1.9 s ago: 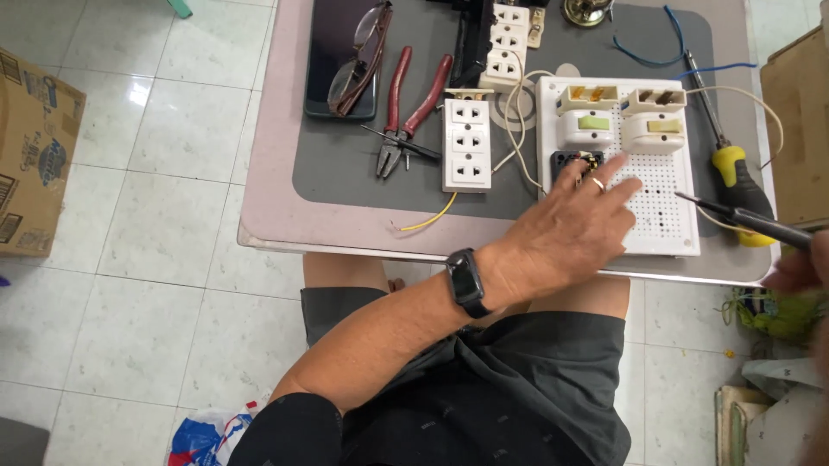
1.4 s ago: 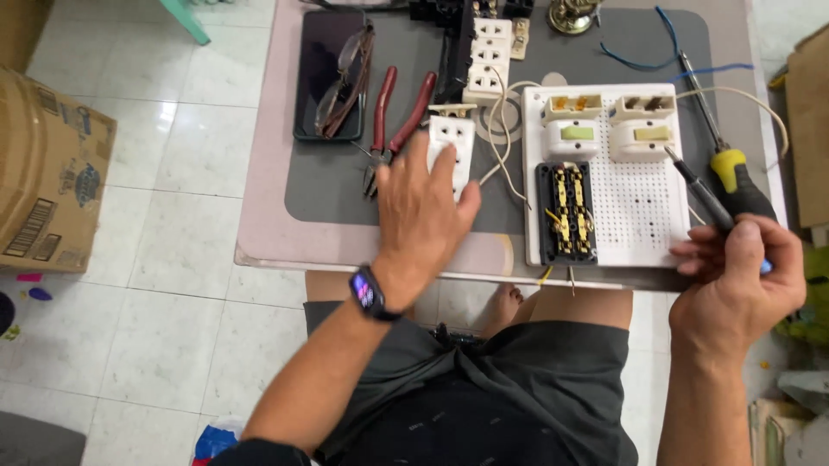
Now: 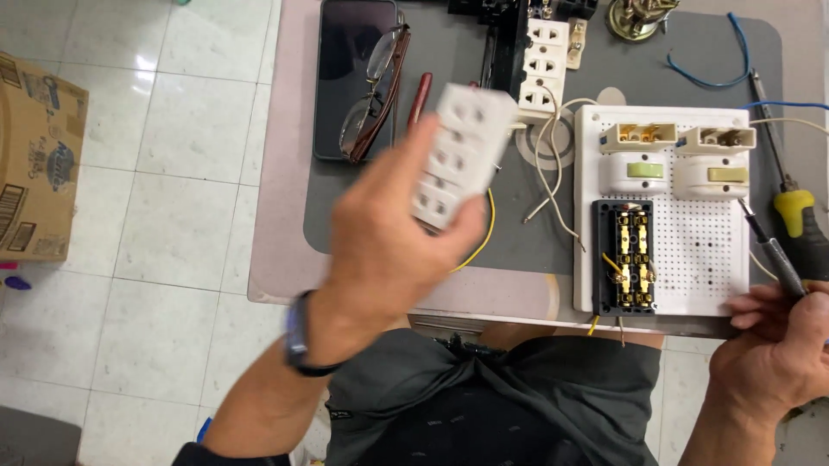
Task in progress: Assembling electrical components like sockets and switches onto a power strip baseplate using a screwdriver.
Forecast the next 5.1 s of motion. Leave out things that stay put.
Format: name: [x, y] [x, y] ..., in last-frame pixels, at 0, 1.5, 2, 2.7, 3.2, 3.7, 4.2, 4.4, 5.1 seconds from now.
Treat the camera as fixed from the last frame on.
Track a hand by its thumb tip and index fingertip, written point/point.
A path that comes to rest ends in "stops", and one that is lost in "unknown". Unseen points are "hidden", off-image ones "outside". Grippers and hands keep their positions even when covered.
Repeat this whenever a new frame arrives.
white three-outlet socket cover: [460, 158] [526, 238] stops
slim black screwdriver with blue cap: [781, 263] [774, 270] [773, 271] [811, 275] [804, 275] [797, 275] [812, 325] outside outside
left hand: [476, 199]/[438, 117] [462, 157]/[444, 171] [472, 142]/[490, 138] [496, 159]/[536, 151] [633, 334]/[668, 233] [614, 329]/[679, 223] [609, 318]/[680, 227] [614, 318]/[679, 231] [631, 322]/[666, 228]
right hand: [817, 298]/[793, 285] [810, 300]/[798, 290] [811, 302]/[802, 293] outside outside [803, 302]/[819, 291] outside/[826, 322] outside outside

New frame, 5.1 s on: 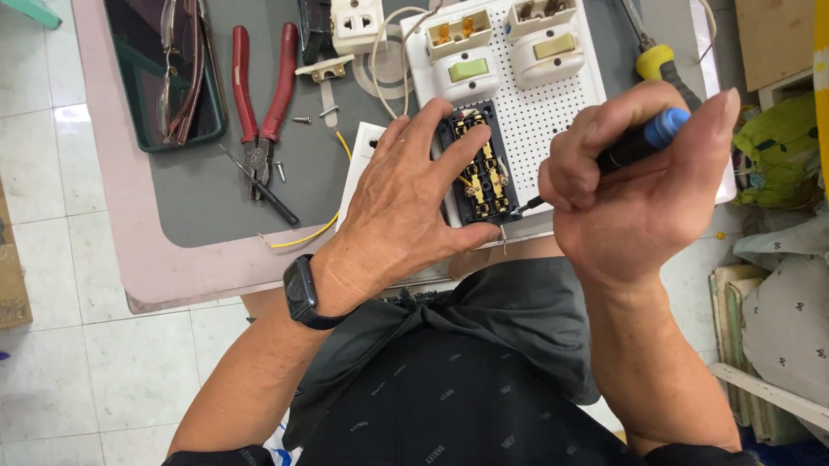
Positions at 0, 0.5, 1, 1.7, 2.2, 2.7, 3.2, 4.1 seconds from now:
slim black screwdriver with blue cap: [609, 158] [571, 195] [574, 206] [582, 209] [601, 200] [560, 214] [551, 212] hidden
black socket base with brass contacts: [478, 166] [476, 148] [480, 147] [483, 147] [486, 139] [477, 153] [475, 157] [472, 159]
left hand: [495, 233]/[485, 127] [521, 211]/[508, 210] [507, 203]/[490, 214] [511, 199]/[487, 210] [509, 202]/[489, 208] [511, 208]/[491, 211] [517, 202]/[507, 204] [521, 187]/[526, 196]
right hand: [728, 109]/[598, 141] [631, 173]/[595, 166] [632, 225]/[613, 147] [574, 212]/[585, 186] [589, 205]/[634, 200] [545, 229]/[568, 197] [539, 228]/[593, 222] [564, 217]/[559, 232]

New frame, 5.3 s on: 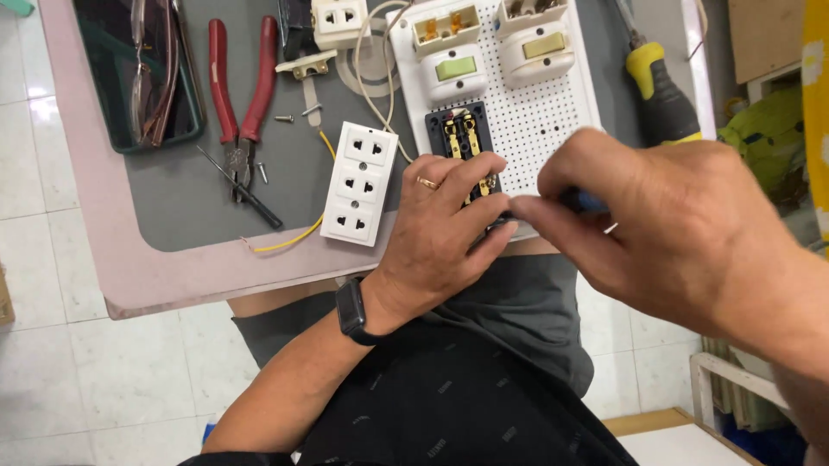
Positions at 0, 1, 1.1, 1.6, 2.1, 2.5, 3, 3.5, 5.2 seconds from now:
slim black screwdriver with blue cap: [570, 203] [546, 211] [550, 215] [545, 228] [589, 222] [652, 161] [630, 151] [633, 151] [625, 174]
black socket base with brass contacts: [464, 158] [458, 156] [456, 157] [454, 157] [460, 152] [473, 140] [504, 164] [481, 162] [488, 167]
left hand: [510, 215]/[502, 207] [502, 212]/[495, 213] [501, 215]/[493, 214] [498, 215]/[487, 214] [513, 209]/[487, 215] [568, 183]/[518, 206] [498, 185]/[485, 184] [471, 213]/[490, 225] outside
right hand: [528, 210]/[560, 194] [516, 231]/[575, 205] [528, 235]/[574, 211] [528, 235]/[571, 230] [587, 231]/[583, 194] [709, 154]/[705, 151] [673, 170]/[674, 152] [674, 171]/[671, 153] [667, 188]/[663, 172]

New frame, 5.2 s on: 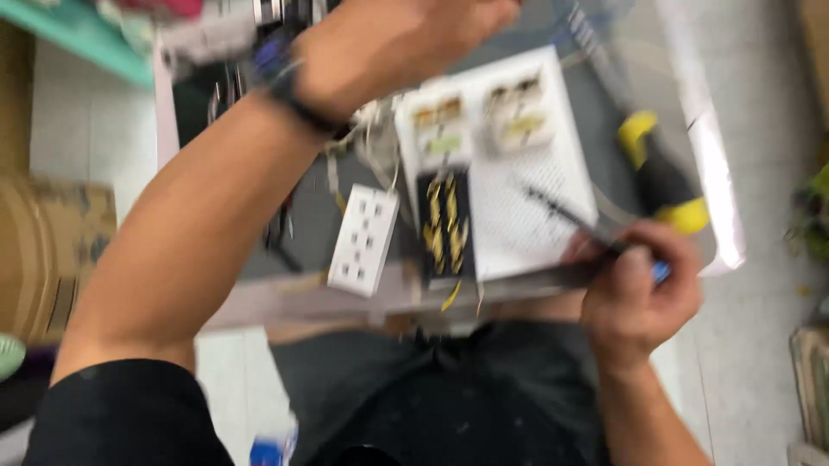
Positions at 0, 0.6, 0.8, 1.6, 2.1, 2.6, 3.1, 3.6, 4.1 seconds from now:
slim black screwdriver with blue cap: [596, 234] [601, 233] [604, 232] [603, 241] [485, 201] [624, 354] [570, 313] [561, 330] [549, 313]
black socket base with brass contacts: [446, 225] [438, 224] [444, 221] [447, 225] [443, 214] [435, 206] stops
left hand: [490, 46]/[463, 63] [449, 277]/[460, 275] [462, 279]/[470, 278] [426, 259]/[441, 251] [438, 263]/[446, 255] [432, 279]/[424, 277] [437, 243]/[448, 231] [445, 252]/[456, 228] [453, 248]/[457, 224]
right hand: [636, 250]/[637, 234] [663, 250]/[643, 243] [667, 251]/[645, 244] [678, 254]/[643, 241] [488, 239]/[487, 226] [664, 338]/[629, 346] [619, 329]/[617, 314] [601, 333]/[596, 351] [556, 345]/[585, 324]

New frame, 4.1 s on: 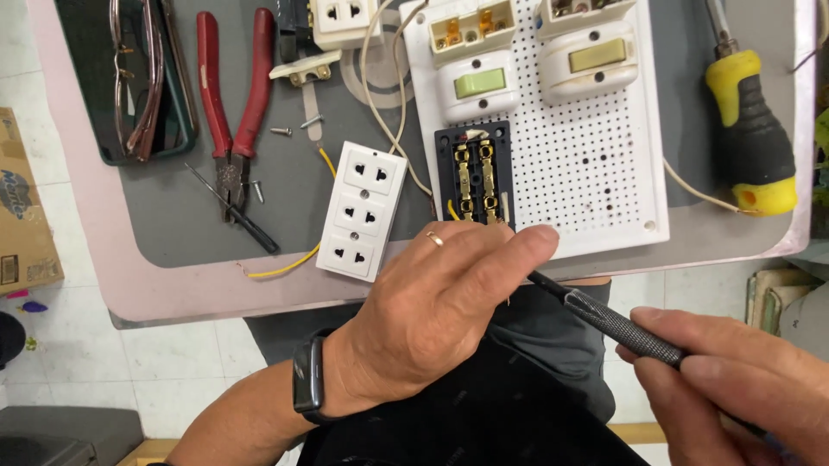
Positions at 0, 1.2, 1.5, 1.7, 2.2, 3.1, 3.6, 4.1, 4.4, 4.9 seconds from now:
slim black screwdriver with blue cap: [635, 337] [732, 329] [728, 336] [730, 332] [686, 253] [706, 265] [669, 273] [625, 282] [596, 288] [632, 305]
black socket base with brass contacts: [475, 192] [483, 201] [485, 200] [491, 196] [498, 195] stops
small silver screw: hidden [581, 257] [579, 268] [584, 269] [551, 240] [577, 261] [565, 259] [551, 257] [541, 255] [536, 259]
left hand: [515, 253]/[539, 231] [516, 282]/[487, 202] [495, 250]/[492, 212] [508, 254]/[500, 209] [539, 255]/[514, 210] [539, 248]/[510, 203] [533, 249]/[507, 202] [536, 251]/[509, 209] [533, 254]/[506, 208] [525, 259]/[501, 212]
right hand: [639, 375]/[700, 366] [774, 352]/[791, 390] [768, 337]/[770, 381] [793, 345]/[777, 370] [757, 245]/[751, 221] [776, 255]/[714, 262] unknown

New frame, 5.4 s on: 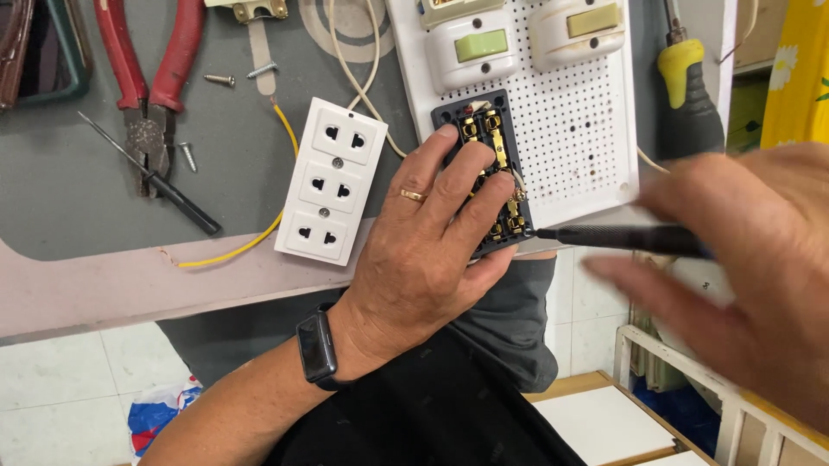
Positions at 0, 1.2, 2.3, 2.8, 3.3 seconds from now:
slim black screwdriver with blue cap: [635, 238] [549, 256] [612, 249] [597, 244] [619, 231]
left hand: [509, 234]/[502, 181] [506, 238]/[506, 184] [498, 254]/[504, 195] [497, 255]/[507, 198] [500, 248]/[515, 197]
right hand: [595, 256]/[680, 235] [599, 280]/[544, 274] [588, 254]/[643, 223] [594, 245]/[674, 259] [578, 254]/[660, 231]

